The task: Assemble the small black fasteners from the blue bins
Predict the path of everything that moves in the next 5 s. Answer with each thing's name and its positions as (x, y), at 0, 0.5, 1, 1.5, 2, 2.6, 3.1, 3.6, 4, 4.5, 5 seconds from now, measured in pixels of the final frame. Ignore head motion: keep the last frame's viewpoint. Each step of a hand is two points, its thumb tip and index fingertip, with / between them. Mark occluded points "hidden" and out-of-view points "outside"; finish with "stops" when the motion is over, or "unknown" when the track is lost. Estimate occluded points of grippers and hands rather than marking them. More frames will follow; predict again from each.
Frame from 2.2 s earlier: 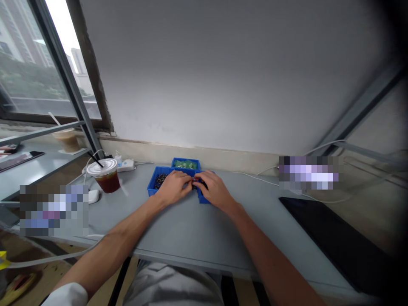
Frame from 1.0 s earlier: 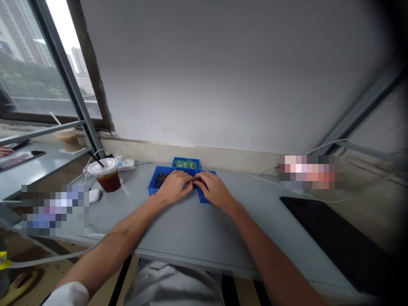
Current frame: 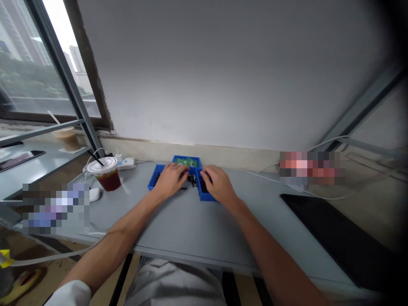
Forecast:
left hand: (188, 174)/(190, 172) (179, 187)/(179, 186) (179, 186)/(179, 186) (190, 180)/(191, 181) (193, 178)/(194, 179) (193, 178)/(195, 179) (193, 178)/(195, 181) (194, 179)/(195, 182) (194, 179)/(196, 180) (185, 191)/(187, 189) (176, 176)/(177, 171)
right hand: (202, 172)/(201, 177) (201, 171)/(206, 178) (200, 173)/(204, 179) (197, 178)/(194, 176) (198, 176)/(195, 178) (198, 176)/(195, 178) (197, 176)/(195, 179) (196, 177)/(195, 178) (198, 175)/(198, 180) (222, 167)/(217, 170) (207, 174)/(201, 174)

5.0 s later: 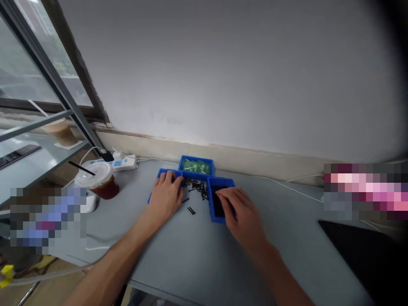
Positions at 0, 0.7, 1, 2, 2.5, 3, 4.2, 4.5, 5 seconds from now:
left hand: (182, 187)/(183, 179) (176, 182)/(180, 176) (175, 181)/(181, 175) (176, 182)/(182, 177) (177, 182)/(182, 177) (180, 183)/(183, 178) (191, 186)/(195, 182) (192, 189)/(197, 187) (193, 189)/(199, 185)
right hand: (223, 197)/(215, 195) (189, 190)/(184, 184) (196, 191)/(187, 189) (193, 186)/(188, 189) (196, 189)/(189, 191) (202, 197)/(198, 201) (204, 200)/(202, 204) (199, 210)/(202, 214) (200, 205)/(198, 210)

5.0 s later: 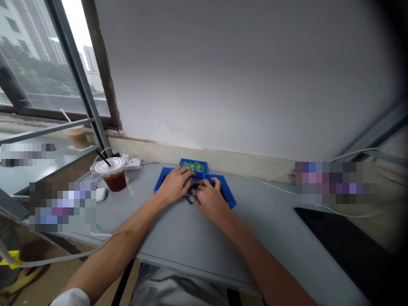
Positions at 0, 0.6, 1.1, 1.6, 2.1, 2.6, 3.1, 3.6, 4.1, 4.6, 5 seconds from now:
left hand: (192, 178)/(197, 176) (195, 183)/(196, 184) (194, 181)/(195, 184) (195, 182)/(196, 186) (195, 183)/(196, 186) (196, 183)/(197, 187) (195, 183)/(197, 186) (197, 183)/(198, 185) (193, 188)/(194, 187) (190, 194)/(190, 193) (187, 191)/(188, 191)
right hand: (198, 196)/(197, 200) (201, 181)/(199, 182) (201, 180)/(197, 182) (200, 180)/(198, 181) (200, 180)/(197, 179) (199, 182)/(197, 180) (200, 182)/(198, 184) (200, 181)/(199, 185) (222, 173)/(221, 179) (212, 174)/(213, 181) (210, 175)/(211, 183)

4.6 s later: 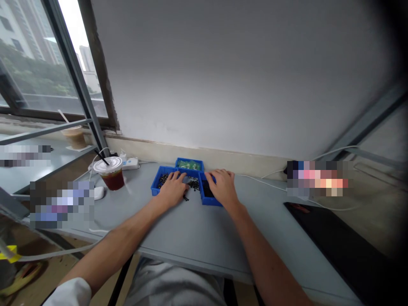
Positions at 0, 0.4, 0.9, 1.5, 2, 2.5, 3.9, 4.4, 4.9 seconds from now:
left hand: (186, 191)/(186, 191) (184, 189)/(184, 188) (182, 186)/(184, 189) (194, 182)/(193, 183) (197, 183)/(195, 183) (197, 182)/(192, 182) (193, 180)/(193, 183) (192, 181)/(193, 185) (192, 182)/(191, 187)
right hand: (206, 172)/(207, 179) (204, 173)/(206, 180) (203, 175)/(204, 181) (198, 182)/(197, 183) (196, 183)/(193, 185) (196, 182)/(192, 184) (198, 179)/(194, 179) stops

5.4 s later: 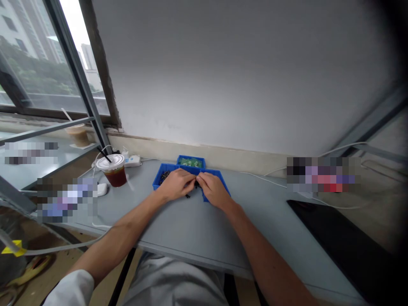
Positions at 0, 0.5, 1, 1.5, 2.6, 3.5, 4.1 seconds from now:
left hand: (194, 181)/(193, 186) (192, 179)/(192, 182) (193, 179)/(194, 184) (196, 182)/(193, 187) (195, 181)/(193, 186) (185, 190)/(186, 189) (184, 188)/(185, 190)
right hand: (197, 177)/(200, 186) (199, 177)/(194, 177) (198, 177)/(196, 180) (198, 176)/(200, 185) (197, 177)/(199, 186) (212, 170)/(217, 180) (211, 170)/(210, 178)

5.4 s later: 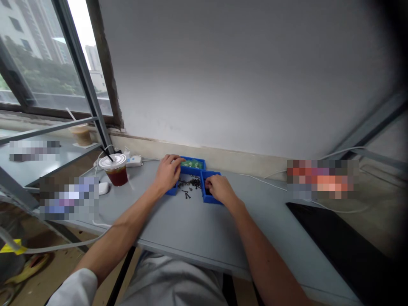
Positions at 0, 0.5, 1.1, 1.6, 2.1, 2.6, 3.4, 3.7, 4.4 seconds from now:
left hand: (179, 165)/(186, 161) (171, 158)/(177, 153) (186, 170)/(192, 169) (188, 172)/(194, 171) (189, 172)/(193, 172) (189, 173)/(189, 177) (190, 175)/(193, 178) stops
right hand: (213, 185)/(207, 188) (180, 172)/(175, 173) (187, 188)/(187, 190) (187, 188)/(186, 189) (186, 183)/(186, 184) (192, 172)/(189, 173) (198, 173)/(194, 175) stops

